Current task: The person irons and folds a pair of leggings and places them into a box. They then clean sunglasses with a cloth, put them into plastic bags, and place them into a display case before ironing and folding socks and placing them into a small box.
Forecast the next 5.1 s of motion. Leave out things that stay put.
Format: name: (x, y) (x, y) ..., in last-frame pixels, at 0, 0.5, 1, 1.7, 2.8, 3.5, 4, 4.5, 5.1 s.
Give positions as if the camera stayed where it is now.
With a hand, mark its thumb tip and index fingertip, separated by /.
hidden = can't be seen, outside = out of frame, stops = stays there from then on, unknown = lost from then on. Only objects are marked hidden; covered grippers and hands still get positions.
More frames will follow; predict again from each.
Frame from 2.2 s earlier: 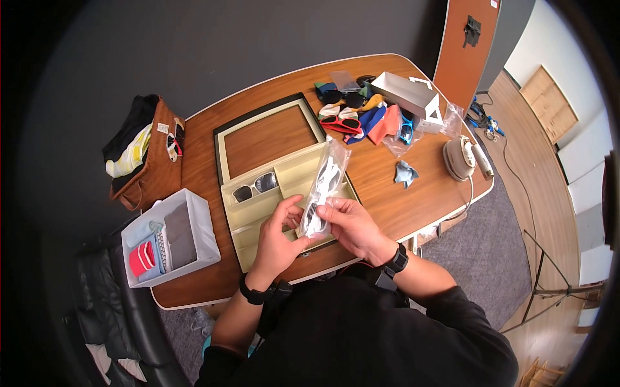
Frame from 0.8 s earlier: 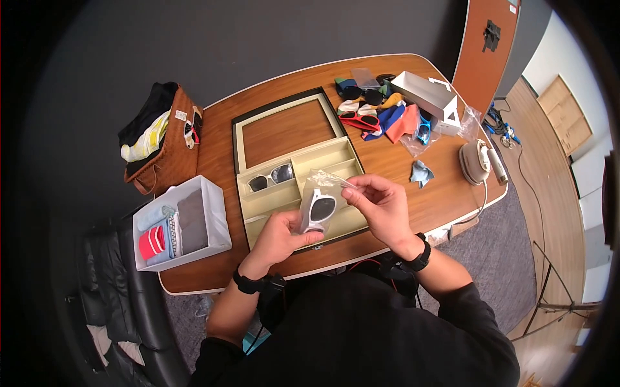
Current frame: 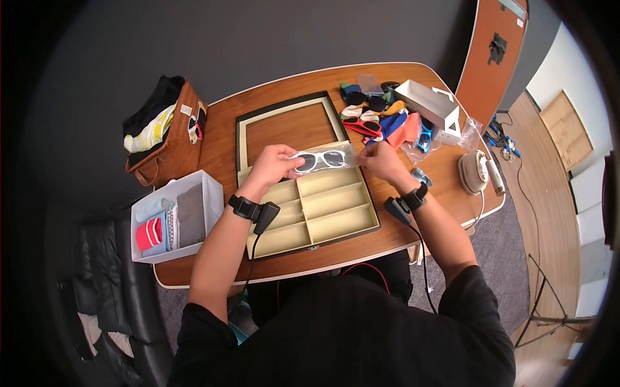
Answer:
red sunglasses: (361, 125) (361, 125) (361, 125) (361, 125) (394, 172) (402, 187) stops
empty clear plastic bag: (416, 153) (416, 153) (416, 153) (416, 153) (416, 153) (412, 149) (426, 142) (327, 185) (329, 183)
blue sunglasses: (424, 138) (424, 138) (424, 138) (424, 138) (424, 138) (424, 138) (425, 155) (430, 159) (430, 159)
left hand: (302, 160)/(298, 156) (304, 162)/(298, 157) (305, 173)/(303, 161) (302, 173)/(303, 164) (314, 249)/(307, 244) (313, 252)/(306, 247) (317, 248)/(311, 241) (331, 232)/(318, 205) (314, 222)/(316, 215)
right hand: (355, 159)/(361, 162) (351, 154)/(354, 152) (342, 156)/(343, 156) (351, 163)/(350, 161) (393, 180)/(405, 184) (412, 160)/(418, 158) (426, 151)/(427, 155) (361, 222)/(359, 211) (346, 242)/(340, 228)

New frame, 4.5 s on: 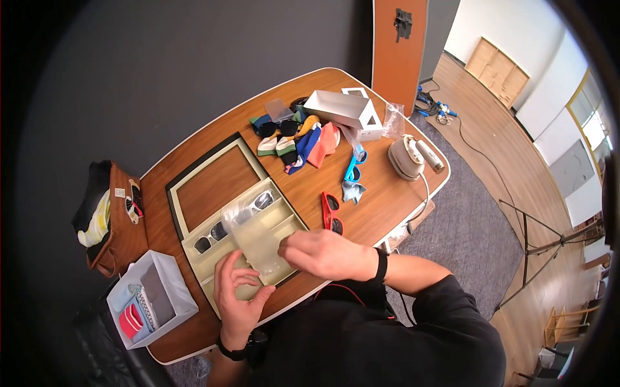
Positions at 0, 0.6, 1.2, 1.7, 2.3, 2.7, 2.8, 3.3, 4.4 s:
empty clear plastic bag: (252, 237) (257, 232) (259, 246) (253, 261) (258, 265) (262, 267) (264, 265) (268, 269) (308, 176)
left hand: (272, 280)/(250, 259) (256, 272)/(254, 267) (231, 281)/(230, 281) (230, 276)/(230, 271) (227, 282)/(228, 279) (234, 279)/(234, 277) (236, 278)/(236, 276) (243, 279)/(241, 276) (302, 257)/(300, 253)
right hand: (297, 260)/(289, 251) (291, 282)/(279, 272) (284, 219)/(282, 221) (281, 236)/(277, 227) (289, 226)/(285, 226) (287, 247)/(284, 245) (288, 243)/(285, 243) (293, 245)/(296, 243) (347, 160)/(350, 157)

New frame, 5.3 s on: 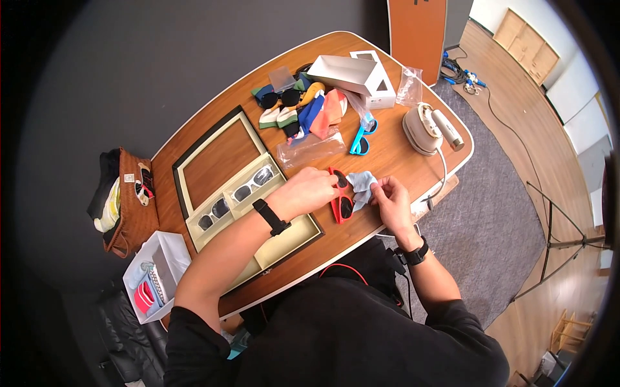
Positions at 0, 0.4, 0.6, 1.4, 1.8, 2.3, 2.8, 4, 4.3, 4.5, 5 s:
red sunglasses: (340, 195) (340, 183) (312, 199) (266, 249) (266, 251) (273, 264) (255, 270) (237, 238) (236, 243) (235, 244) (232, 257)
light blue cleaning cloth: (361, 188) (373, 182) (359, 194) (271, 242) (279, 240) (280, 244) (263, 236) (232, 251) (247, 258) (246, 255) (241, 235)
left hand: (327, 195)/(332, 194) (330, 199)/(328, 191) (309, 210)/(311, 198) (266, 249)/(264, 238) (256, 252)/(251, 244) (258, 274)/(255, 265) (230, 280)/(228, 268) (245, 250)/(243, 241) (251, 254)/(245, 249) (251, 255)/(247, 251) (248, 265)/(245, 260)
right hand: (370, 183)/(372, 188) (384, 176)/(383, 181) (368, 183)/(369, 186) (295, 253)/(298, 242) (298, 249)/(298, 242) (303, 250)/(301, 246) (294, 239)/(286, 235) (255, 250)/(251, 234) (254, 245)/(251, 232) (259, 237)/(256, 228) (268, 212)/(265, 204)

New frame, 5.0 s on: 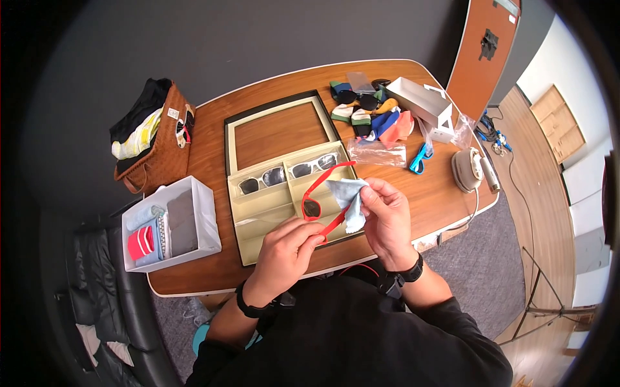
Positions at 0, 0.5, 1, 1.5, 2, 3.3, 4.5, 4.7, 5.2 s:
red sunglasses: (315, 222) (318, 224) (342, 246) (338, 252) (335, 267) (326, 247) (333, 242) (337, 247) (335, 248)
light blue cleaning cloth: (350, 200) (357, 193) (343, 208) (337, 213) (343, 210) (329, 213) (331, 210) (334, 223) (332, 227)
left hand: (320, 236)/(321, 230) (299, 236)/(300, 228) (342, 277)/(343, 269) (328, 219)/(330, 211) (324, 227)/(323, 222) (305, 206)/(302, 202) (308, 202)/(309, 196) (319, 209)/(321, 203) (317, 213)/(320, 207)
right hand: (364, 189)/(361, 182) (367, 192)/(365, 178) (346, 203)/(346, 192) (341, 217)/(342, 205) (348, 211)/(351, 198) (340, 211)/(342, 206) (342, 207)/(337, 202) (329, 216)/(329, 215) (324, 221)/(321, 219)

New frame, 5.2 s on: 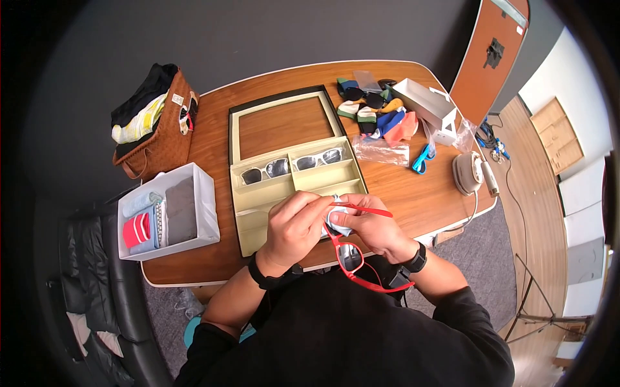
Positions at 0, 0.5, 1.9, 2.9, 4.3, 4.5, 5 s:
red sunglasses: (340, 241) (338, 248) (339, 252) (338, 263) (295, 199) (295, 198) (307, 219)
light blue cleaning cloth: (337, 220) (337, 230) (338, 233) (343, 243) (374, 197) (372, 195) (348, 205)
left hand: (324, 205)/(329, 199) (324, 211)/(332, 203) (326, 215)/(329, 209) (326, 223)/(337, 214) (266, 162)/(264, 152) (274, 162)/(274, 153) (285, 179)/(282, 175)
right hand: (330, 213)/(326, 211) (328, 229)/(325, 226) (325, 228)/(319, 226) (326, 252)/(318, 236) (372, 201)/(375, 200) (374, 198)/(378, 198) (356, 190)/(346, 202)

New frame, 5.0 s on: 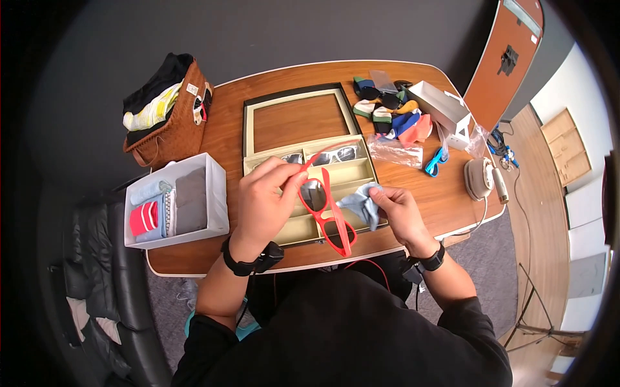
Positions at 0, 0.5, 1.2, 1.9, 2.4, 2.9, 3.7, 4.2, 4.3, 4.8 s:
red sunglasses: (323, 215) (326, 211) (332, 205) (338, 209) (340, 212) (339, 213) (341, 220) (340, 224) stops
light blue cleaning cloth: (362, 203) (363, 206) (356, 211) (346, 232) (352, 244) (351, 245) (349, 242) (352, 251) (355, 251) (359, 253)
right hand: (371, 188)/(360, 200) (370, 192)/(366, 191) (372, 190)/(356, 196) (354, 208)/(340, 216) (353, 226)/(347, 217) (348, 225)/(342, 232) (346, 225)/(340, 228) (345, 241)/(337, 237) (344, 238)/(337, 238) (346, 240)/(341, 241)

